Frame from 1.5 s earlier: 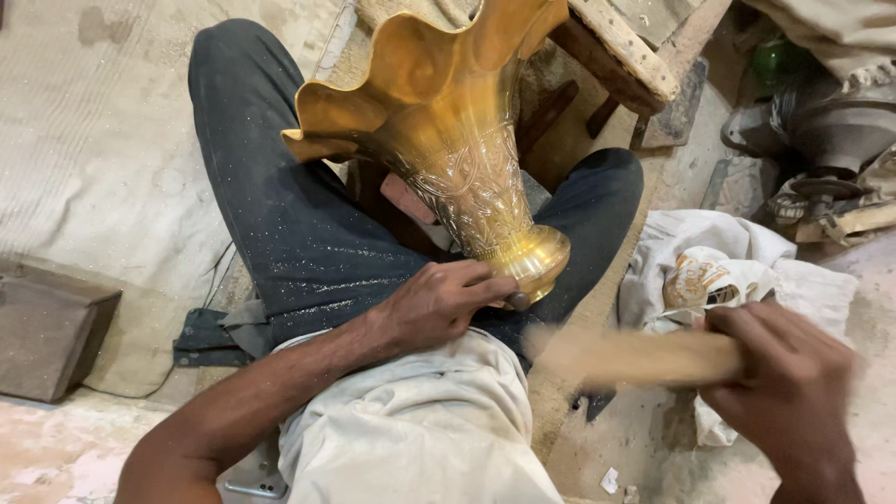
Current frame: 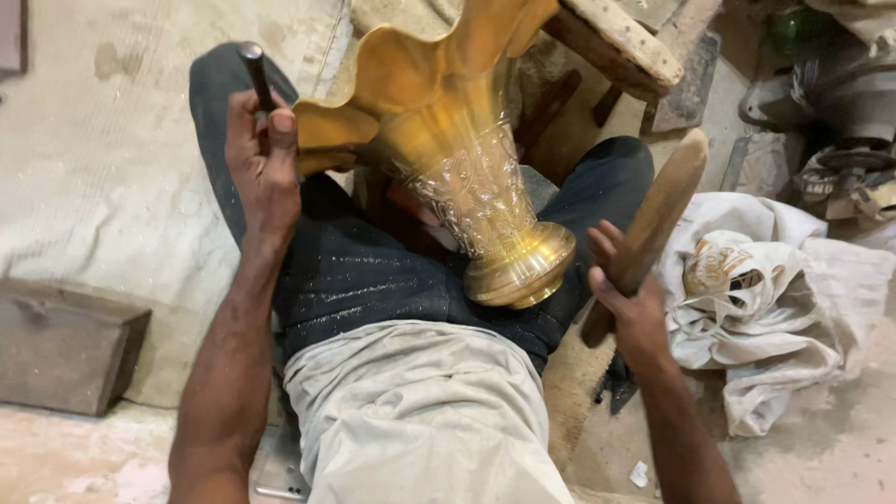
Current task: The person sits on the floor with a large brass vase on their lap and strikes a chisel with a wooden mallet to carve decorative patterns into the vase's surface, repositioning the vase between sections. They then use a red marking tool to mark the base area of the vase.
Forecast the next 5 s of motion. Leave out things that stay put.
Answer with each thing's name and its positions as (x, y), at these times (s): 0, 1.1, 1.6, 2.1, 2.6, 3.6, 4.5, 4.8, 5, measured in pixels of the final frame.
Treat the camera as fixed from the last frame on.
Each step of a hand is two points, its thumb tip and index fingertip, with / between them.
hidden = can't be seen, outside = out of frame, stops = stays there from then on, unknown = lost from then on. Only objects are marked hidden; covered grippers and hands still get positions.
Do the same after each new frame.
wooden mallet stick: (647, 235) (676, 223) (690, 216) (667, 218) (655, 206) (647, 203) (682, 208) (636, 217) (637, 220)
dark metal chisel: (259, 81) (609, 176) (625, 210) (635, 215) (607, 208) (613, 225) (613, 238) (601, 237) (594, 236)
left hand: (282, 109)/(285, 116) (598, 219)/(601, 202) (608, 238)/(629, 197) (612, 241)/(642, 203) (587, 232)/(609, 195) (573, 240)/(627, 203) (573, 256)/(627, 222) (571, 256)/(617, 214) (564, 253)/(614, 199)
right hand: (592, 275)/(603, 233) (646, 280)/(671, 253) (686, 272)/(708, 247) (697, 279)/(708, 253) (683, 257)/(690, 233) (696, 264)/(692, 230) (696, 268)/(693, 243) (683, 266)/(697, 254) (694, 268)/(703, 254)

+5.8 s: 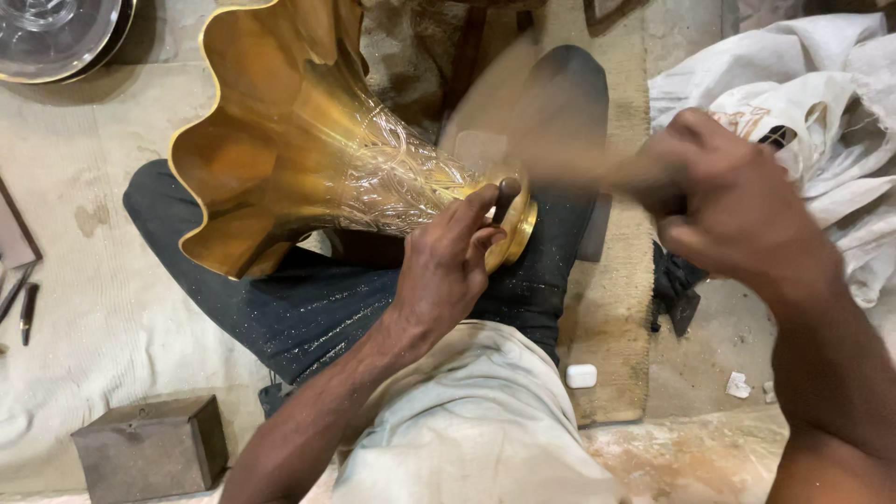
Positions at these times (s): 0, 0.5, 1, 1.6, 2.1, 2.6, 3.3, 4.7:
wooden mallet stick: (574, 157) (584, 203) (683, 182) (624, 177) (553, 246) (627, 243) (537, 253) (570, 346)
dark metal chisel: (503, 203) (504, 213) (506, 223) (485, 237) (483, 247) (482, 257) hidden (457, 292)
left hand: (483, 235)/(497, 188) (483, 249)/(508, 212) (471, 252)/(502, 208) (464, 259)/(484, 222) (465, 279)/(489, 255) (461, 276)/(479, 243) (460, 283)/(473, 263) (461, 285)/(468, 266)
right hand: (640, 198)/(663, 196) (639, 198)/(652, 197) (634, 216)/(630, 194) (647, 230)/(647, 198) (643, 257)/(645, 224) (650, 248)/(643, 209) (637, 254)/(639, 224) (656, 293)/(680, 273)

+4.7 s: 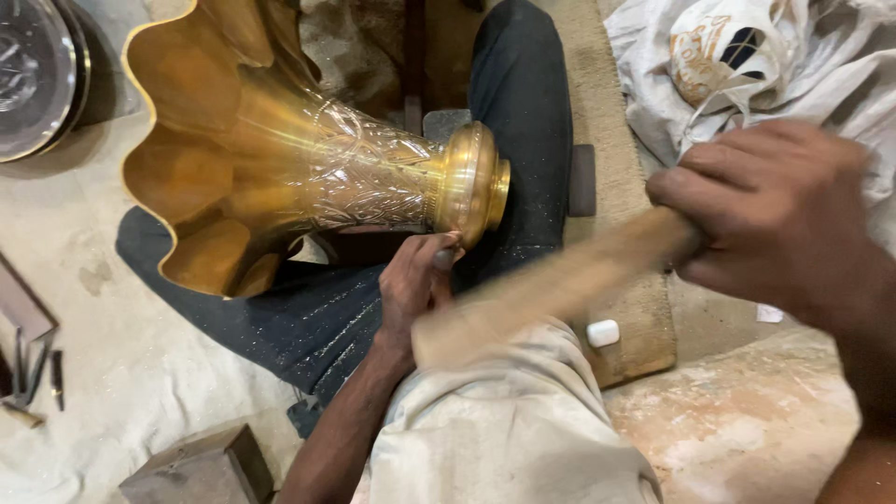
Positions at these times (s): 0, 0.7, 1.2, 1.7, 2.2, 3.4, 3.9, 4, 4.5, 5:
engraved brass vase with fluted rim: (297, 157) (297, 157) (305, 155) (303, 150) (296, 132) stops
wooden mallet stick: (563, 284) (637, 271) (563, 152) (565, 86) (597, 114) outside outside outside outside outside
dark metal chisel: (444, 260) (462, 272) (134, 268) (78, 15) (179, 21) (459, 41) (460, 33) (460, 31) (456, 36) (464, 47)
left hand: (448, 254)/(448, 231) (450, 268)/(461, 253) (162, 278)/(173, 271) (109, 52)/(141, 80) (253, 76)/(238, 49) (472, 85)/(448, 17) (472, 72)/(446, 14) (475, 77)/(446, 15) (465, 76)/(446, 10) (472, 84)/(455, 24)
right hand: (637, 209)/(655, 181) (654, 228)/(668, 178) (531, 227)/(536, 219) (525, 180)/(531, 170) (568, 183)/(582, 155) (605, 71)/(662, 34) (621, 15)/outside outside (611, 0)/outside (619, 4)/outside

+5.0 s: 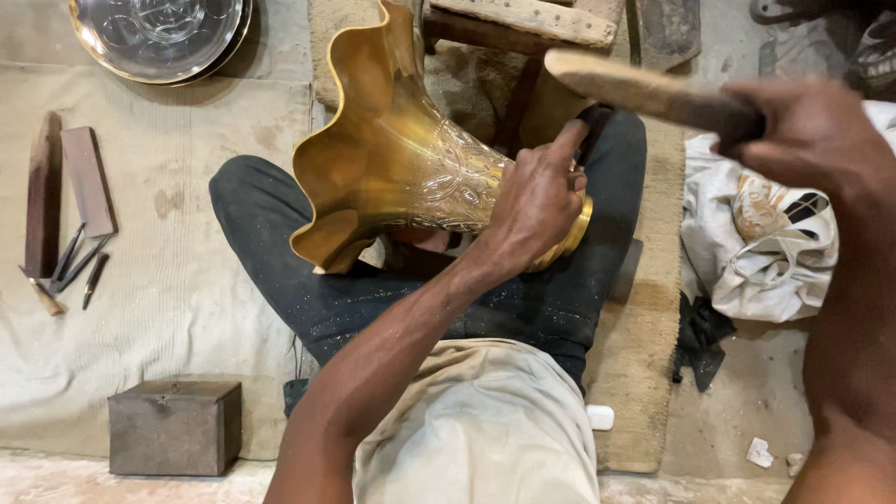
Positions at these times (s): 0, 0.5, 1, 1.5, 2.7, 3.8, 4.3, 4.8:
wooden mallet stick: (655, 95) (707, 60) (713, 89) (627, 123) (732, 139) (594, 160) (612, 179) (623, 143)
dark metal chisel: (585, 143) (592, 140) (596, 145) (587, 166) (573, 179) (556, 192) (564, 209) (551, 202)
left hand: (580, 173)/(585, 124) (580, 177)/(589, 132) (576, 179)/(584, 143) (570, 193)/(589, 146) (561, 209)/(575, 168) (546, 215)/(556, 173) (545, 223)/(575, 181) (546, 228)/(554, 184)
right hand: (723, 152)/(714, 114) (704, 136)/(719, 93) (691, 163)/(707, 140) (704, 174)/(707, 151) (701, 177)/(719, 165) (699, 197)/(702, 178) (703, 204)/(708, 200) (676, 204)/(690, 192)

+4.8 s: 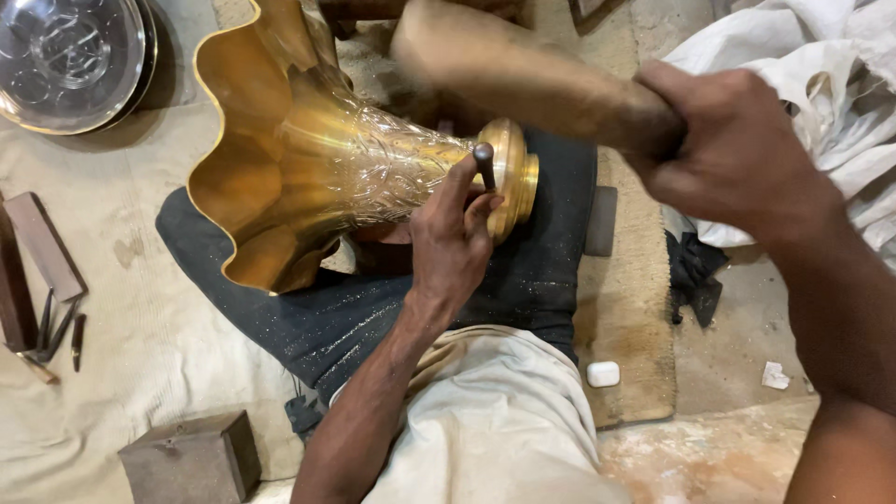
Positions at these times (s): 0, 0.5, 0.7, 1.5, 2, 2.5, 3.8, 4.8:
wooden mallet stick: (543, 87) (540, 148) (548, 106) (599, 202) (559, 178) (533, 214) (499, 275) (523, 232)
dark metal chisel: (486, 168) (497, 188) (492, 186) hidden hidden hidden hidden hidden
left hand: (489, 197)/(482, 148) (478, 213)/(492, 157) (479, 209)/(486, 169) (470, 229)/(488, 194) (467, 234)/(484, 204) (472, 241)/(478, 211) (470, 265)/(473, 233) (477, 257)/(477, 232)
right hand: (613, 142)/(626, 126) (657, 161)/(664, 145) (636, 162)/(642, 135) (648, 206)/(663, 194) (664, 187)/(665, 164) (670, 221)/(665, 195) (614, 237)/(618, 213) (646, 227)/(651, 210)

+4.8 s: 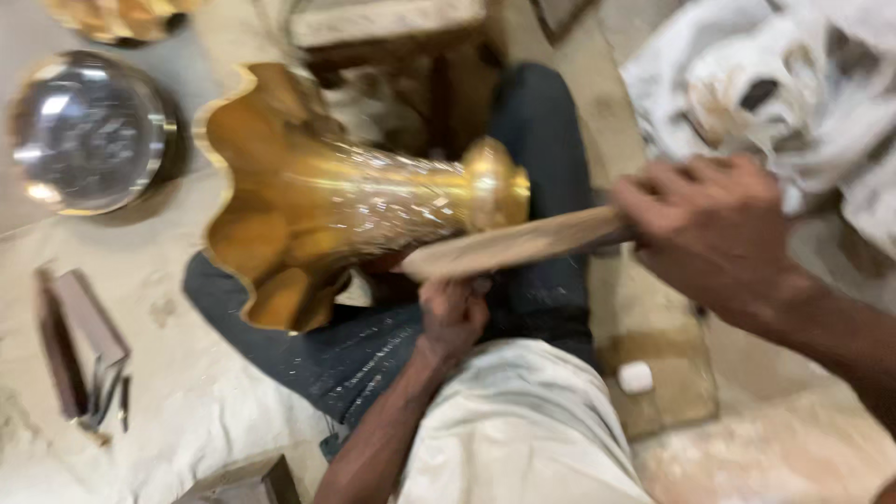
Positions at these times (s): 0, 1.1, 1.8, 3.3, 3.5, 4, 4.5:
wooden mallet stick: (521, 242) (563, 163) (546, 99) (570, 51) (541, 61) (525, 90) (524, 110)
dark metal chisel: hidden (227, 68) (482, 143) (491, 145) (485, 154) (500, 159) (483, 171)
left hand: (481, 273)/(478, 248) (228, 99)/(223, 101) (490, 182)/(477, 129) (484, 189)/(486, 137) (485, 190)/(477, 148) (493, 198)/(494, 148) (475, 200)/(474, 145)
right hand: (641, 220)/(642, 202) (527, 231)/(543, 223) (593, 164)/(605, 127) (603, 130)/(613, 98) (601, 119)/(608, 95) (603, 131)/(575, 110) (608, 115)/(600, 112)

